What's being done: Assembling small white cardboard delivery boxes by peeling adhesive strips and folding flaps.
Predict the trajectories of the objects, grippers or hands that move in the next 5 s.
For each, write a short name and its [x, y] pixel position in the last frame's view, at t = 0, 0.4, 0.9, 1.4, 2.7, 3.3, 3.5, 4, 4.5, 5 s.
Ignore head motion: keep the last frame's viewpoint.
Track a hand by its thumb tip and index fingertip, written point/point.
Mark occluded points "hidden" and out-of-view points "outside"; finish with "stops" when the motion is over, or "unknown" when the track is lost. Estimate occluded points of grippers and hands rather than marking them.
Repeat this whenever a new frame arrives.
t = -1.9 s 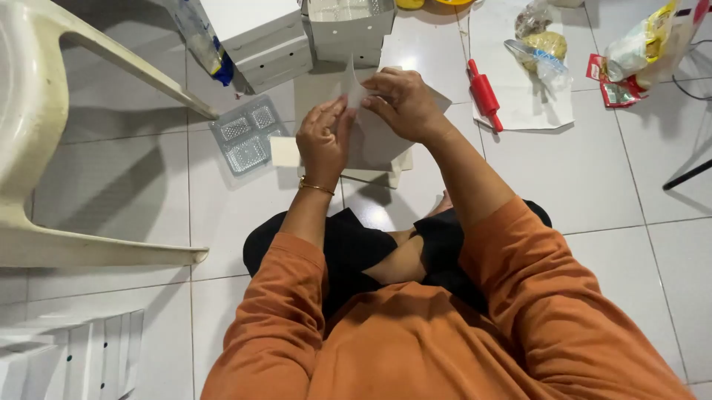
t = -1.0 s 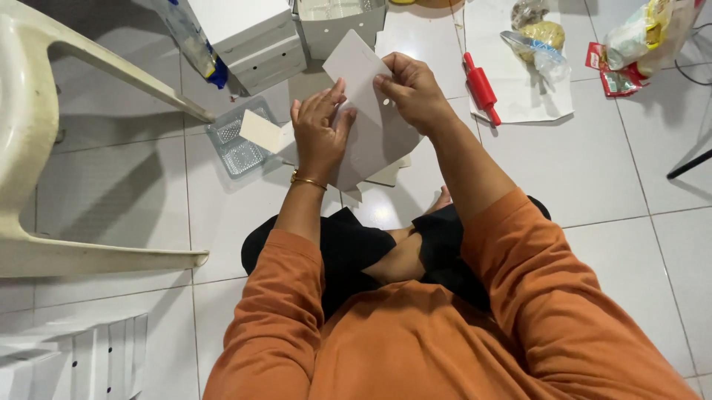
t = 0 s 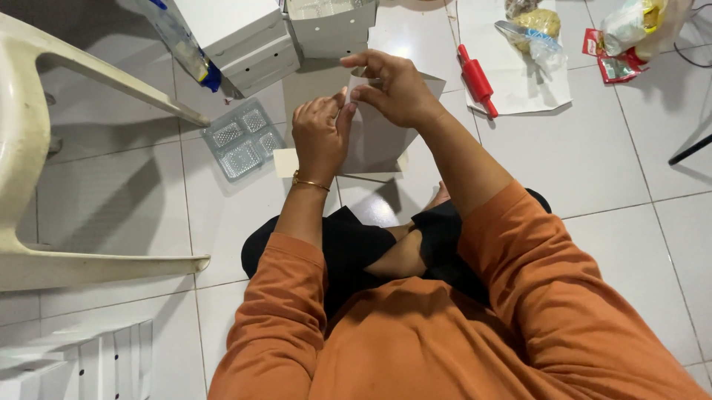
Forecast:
white cardboard box blank: [367, 133] [363, 133] [357, 139] [312, 81] [377, 129] [364, 131] [362, 137] [355, 143] [347, 132] [351, 137]
left hand: [352, 104]/[348, 97] [347, 104]/[347, 98] [335, 107]/[335, 116] [235, 114]/[238, 110] [350, 125]/[341, 98] [334, 125]/[327, 114] [327, 124]/[329, 122] [331, 136]/[319, 121] [320, 134]/[295, 118] [315, 125]/[301, 112]
right hand: [353, 92]/[343, 65] [344, 81]/[351, 87] [337, 77]/[354, 89] [421, 74]/[457, 36] [354, 106]/[355, 104] [338, 96]/[343, 101] [332, 101]/[347, 105] [329, 80]/[341, 90] [336, 88]/[342, 85] [325, 105]/[333, 103]

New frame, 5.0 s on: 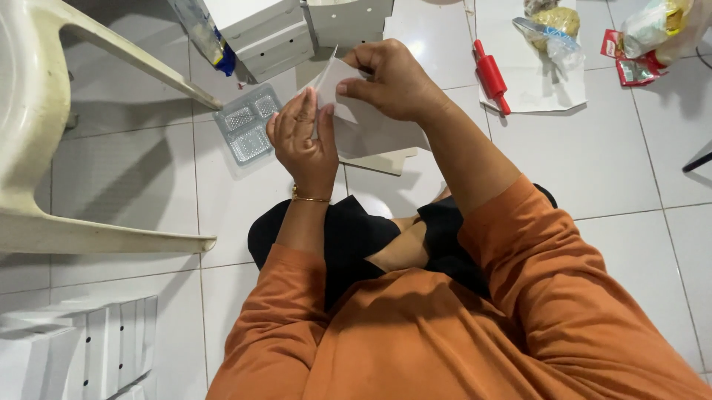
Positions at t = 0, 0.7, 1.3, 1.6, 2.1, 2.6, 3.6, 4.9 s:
white cardboard box blank: [362, 120] [368, 126] [361, 133] [365, 130] [365, 132] [362, 136] [356, 106] [394, 138]
left hand: [327, 107]/[314, 92] [340, 112]/[336, 111] [327, 110]/[328, 107] [329, 114]/[334, 114] [319, 110]/[325, 117] [316, 105]/[319, 110] [314, 136]/[296, 121] [361, 102]/[349, 84]
right hand: [338, 86]/[347, 85] [346, 96]/[352, 91] [331, 96]/[331, 85] [335, 98]/[341, 96] [339, 84]/[344, 84] [319, 83]/[311, 56] [378, 72]/[377, 56] [381, 100]/[386, 97]

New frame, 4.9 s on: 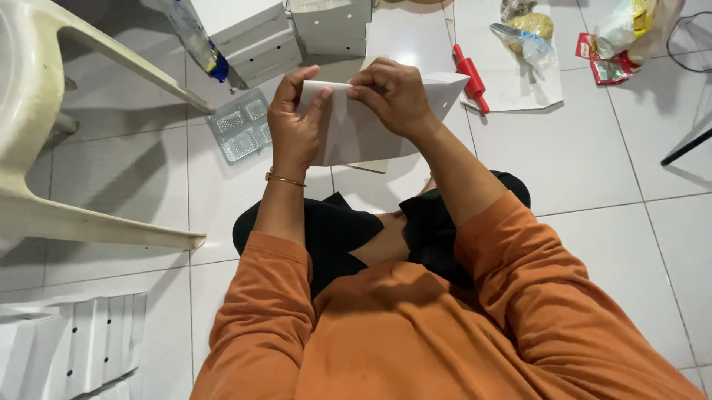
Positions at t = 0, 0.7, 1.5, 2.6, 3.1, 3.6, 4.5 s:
white cardboard box blank: [362, 124] [361, 139] [345, 74] [294, 116] [290, 113] [303, 101] [314, 100]
left hand: [327, 89]/[317, 74] [346, 102]/[343, 103] [281, 104]/[292, 99] [315, 113]/[324, 112] [328, 119]/[324, 113] [310, 106]/[311, 103] [358, 130]/[358, 119]
right hand: [348, 89]/[352, 86] [341, 103]/[359, 105] [324, 167]/[349, 90] [352, 111]/[376, 74] [362, 109]/[361, 112] [357, 114]/[351, 118] [353, 133]/[358, 125]

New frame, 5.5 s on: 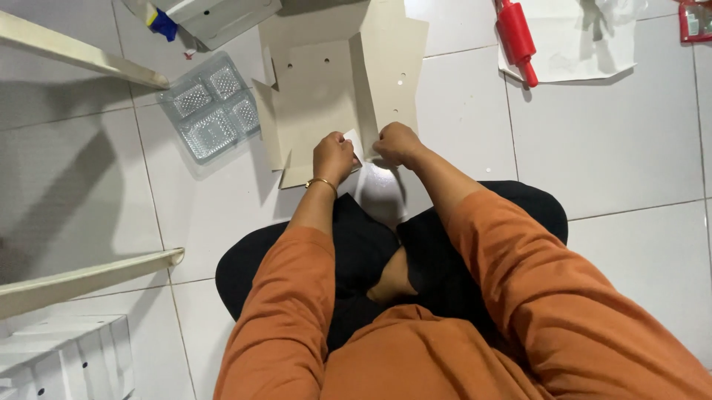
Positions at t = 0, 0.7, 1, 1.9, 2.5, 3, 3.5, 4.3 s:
white cardboard box blank: [320, 98] [315, 98] [314, 95] [315, 81] [317, 79] [313, 82] [306, 75] [319, 70]
left hand: [349, 145]/[350, 144] [355, 127]/[358, 144] [355, 130]/[360, 133] [358, 131]/[356, 123] [355, 129]/[355, 121] [352, 129]/[355, 120] [351, 122]/[357, 118] [337, 121]/[324, 80]
right hand: [380, 148]/[382, 151] [368, 139]/[369, 146] [367, 132]/[370, 142] [366, 126]/[374, 131] [366, 123]/[367, 131] [365, 129]/[367, 134] [360, 130]/[363, 127] [346, 112]/[365, 72]

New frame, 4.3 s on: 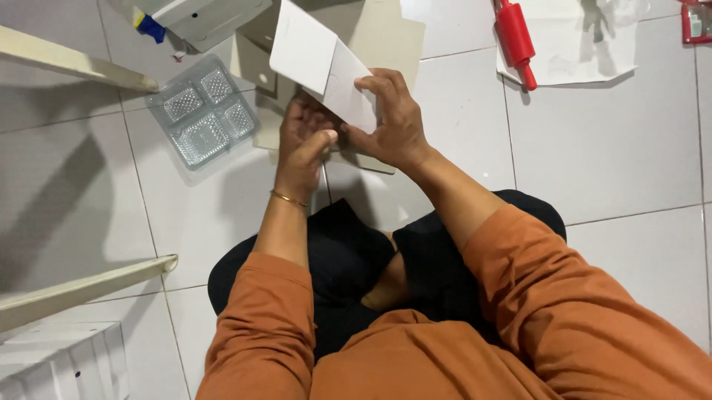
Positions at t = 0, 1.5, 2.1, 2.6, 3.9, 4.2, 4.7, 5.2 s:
white cardboard box blank: [314, 80] [337, 125] [337, 126] [334, 127] [318, 114] [317, 120] [313, 105] [300, 92]
left hand: [333, 132]/[319, 90] [352, 122]/[343, 115] [350, 122]/[342, 114] [350, 123]/[341, 117] [339, 122]/[339, 122] [337, 123]/[339, 126] [331, 119]/[314, 113] [342, 121]/[343, 128]
right hand: [342, 123]/[361, 82] [351, 102]/[358, 104] [355, 107]/[364, 112] [355, 111]/[363, 116] [350, 117]/[352, 115] [356, 110]/[358, 112] [338, 125]/[339, 118] [357, 127]/[362, 110]

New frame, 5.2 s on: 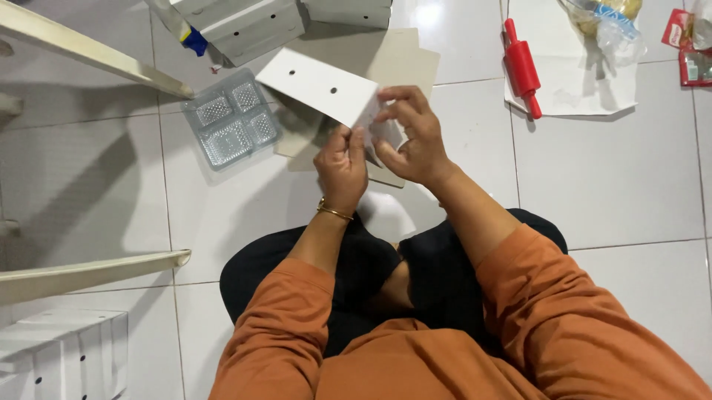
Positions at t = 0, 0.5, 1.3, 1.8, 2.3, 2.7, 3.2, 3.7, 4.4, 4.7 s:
white cardboard box blank: [325, 102] [352, 74] [296, 91] [310, 90] [329, 98] [326, 102] [323, 107] [318, 112] [311, 116] [306, 115]
left hand: [360, 130]/[360, 138] [388, 153]/[391, 134] [344, 117]/[350, 115] [361, 131]/[356, 150] [365, 141]/[349, 112] [367, 140]/[364, 135] stops
right hand: [373, 136]/[379, 121] [382, 122]/[412, 67] [343, 157]/[373, 127] [362, 139]/[367, 131] [382, 132]/[383, 133] [382, 136]/[385, 135] [382, 132]/[381, 137] stops

